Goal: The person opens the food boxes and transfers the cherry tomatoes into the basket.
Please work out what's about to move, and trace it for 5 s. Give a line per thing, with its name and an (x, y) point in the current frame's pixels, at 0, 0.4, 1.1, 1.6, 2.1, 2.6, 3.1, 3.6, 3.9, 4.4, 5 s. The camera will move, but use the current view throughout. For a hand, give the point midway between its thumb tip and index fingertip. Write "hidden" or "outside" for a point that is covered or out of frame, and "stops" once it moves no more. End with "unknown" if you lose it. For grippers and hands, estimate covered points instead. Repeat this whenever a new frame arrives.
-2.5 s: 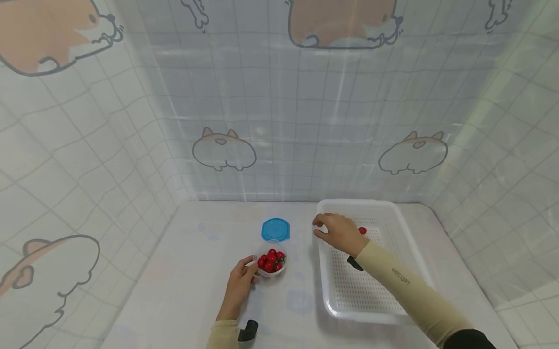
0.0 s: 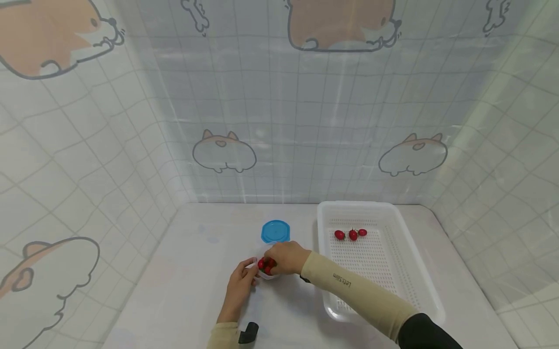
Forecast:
red cherry tomato: hidden hidden hidden (272, 252) (273, 246) (285, 236) (311, 226) (329, 227) (334, 233) (335, 242) (335, 242)
right hand: (260, 271) (262, 269) (261, 266) (261, 257) (263, 251) (275, 240) (303, 231) (322, 232) (327, 238) (327, 246) (328, 246)

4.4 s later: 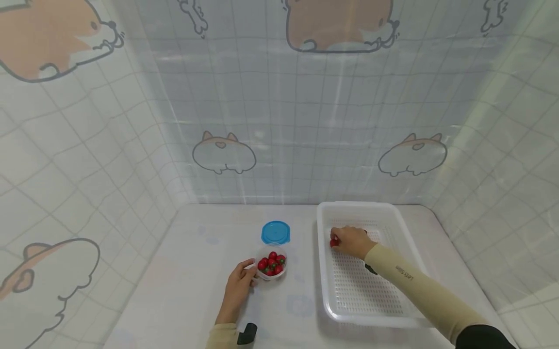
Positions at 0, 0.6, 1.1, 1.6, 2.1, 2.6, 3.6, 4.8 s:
right hand: (327, 247) (328, 247) (326, 237) (314, 225) (287, 227) (262, 246) (259, 269) (261, 266)

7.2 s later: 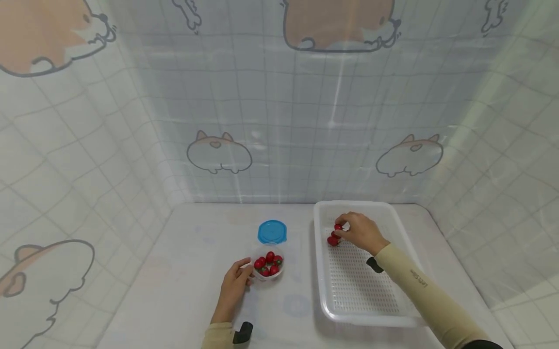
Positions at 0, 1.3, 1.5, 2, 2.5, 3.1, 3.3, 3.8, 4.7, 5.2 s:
red cherry tomato: (338, 227) hidden hidden hidden (346, 250) stops
red cherry tomato: (259, 264) (259, 264) (259, 264) (259, 264) (259, 264) (259, 264) (259, 264) (259, 265) (262, 260) (278, 241)
right hand: (330, 231) (334, 255) (327, 249) (299, 237) (268, 244) (249, 265) (248, 266) (250, 269) (254, 265) (269, 246)

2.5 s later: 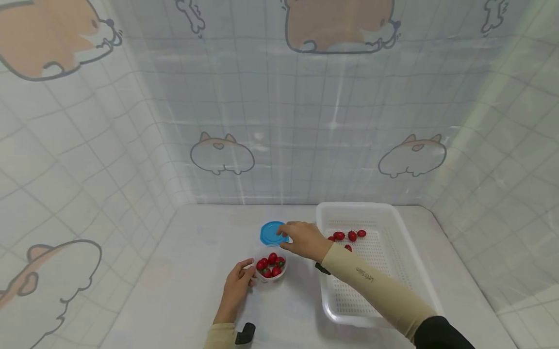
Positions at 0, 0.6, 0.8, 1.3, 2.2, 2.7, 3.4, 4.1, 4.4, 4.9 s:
red cherry tomato: (261, 265) (261, 265) (261, 265) (261, 265) (264, 260) (280, 241) (321, 223) (351, 227) (360, 236) (359, 250)
right hand: (270, 244) (251, 264) (250, 265) (253, 268) (256, 264) (271, 245) (314, 228) (346, 232) (353, 242) (355, 253)

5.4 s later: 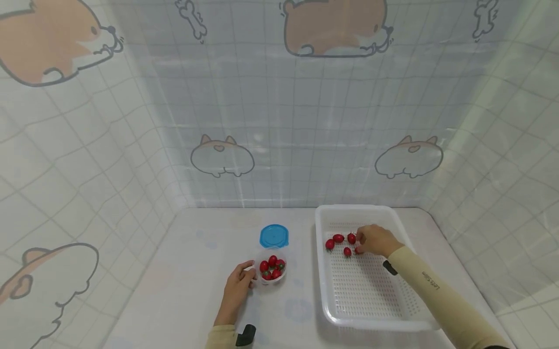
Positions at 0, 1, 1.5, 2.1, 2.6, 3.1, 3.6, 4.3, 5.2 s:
red cherry tomato: (280, 264) (280, 264) (280, 264) (278, 264) (275, 265) (275, 265) (274, 262) (288, 235) (329, 231)
right hand: (352, 248) (292, 242) (269, 255) (264, 272) (267, 270) (268, 268) (266, 266) (280, 239) (323, 235)

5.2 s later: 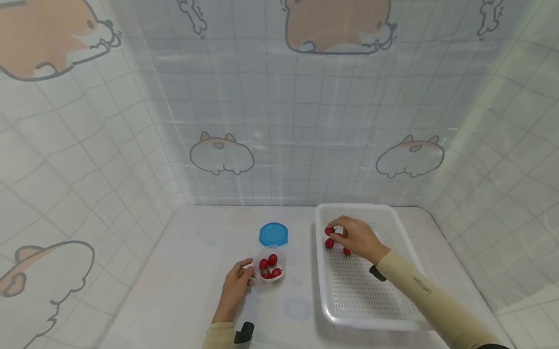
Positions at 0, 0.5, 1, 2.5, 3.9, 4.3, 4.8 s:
red cherry tomato: (329, 231) (336, 244) (335, 252) (331, 256) stops
right hand: (323, 235) (329, 252) (329, 258) (285, 231) (254, 271) stops

